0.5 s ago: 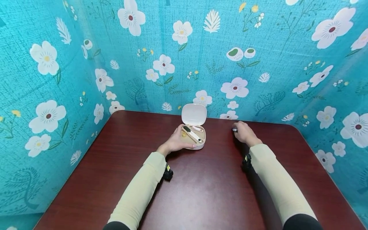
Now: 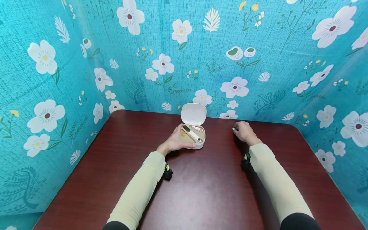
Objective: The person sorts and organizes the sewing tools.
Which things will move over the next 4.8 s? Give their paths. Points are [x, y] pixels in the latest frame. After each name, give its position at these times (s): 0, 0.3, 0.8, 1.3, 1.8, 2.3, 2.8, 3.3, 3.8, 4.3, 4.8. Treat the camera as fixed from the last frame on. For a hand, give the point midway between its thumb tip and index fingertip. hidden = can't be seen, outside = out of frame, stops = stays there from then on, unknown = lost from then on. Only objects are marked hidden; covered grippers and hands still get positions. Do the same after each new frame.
small white sewing tool: [234, 129] [233, 129] [233, 130] [231, 132] [229, 133] [220, 131] [213, 130] [207, 130] [201, 130] [195, 130] [192, 133]
right hand: [238, 129] [237, 128] [236, 130] [235, 132] [232, 132] [223, 130] [215, 129] [209, 129] [203, 129] [198, 130] [195, 132]

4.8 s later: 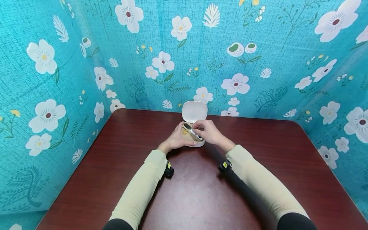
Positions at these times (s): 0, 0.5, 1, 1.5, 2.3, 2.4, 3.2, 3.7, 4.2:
left hand: [195, 133] [195, 133] [195, 133] [191, 127] [187, 106] [187, 106] [188, 113] [191, 121] [191, 129]
right hand: [196, 130] [194, 133] [192, 135] [204, 123] [207, 108] [206, 108] [205, 118] [203, 124] [202, 132]

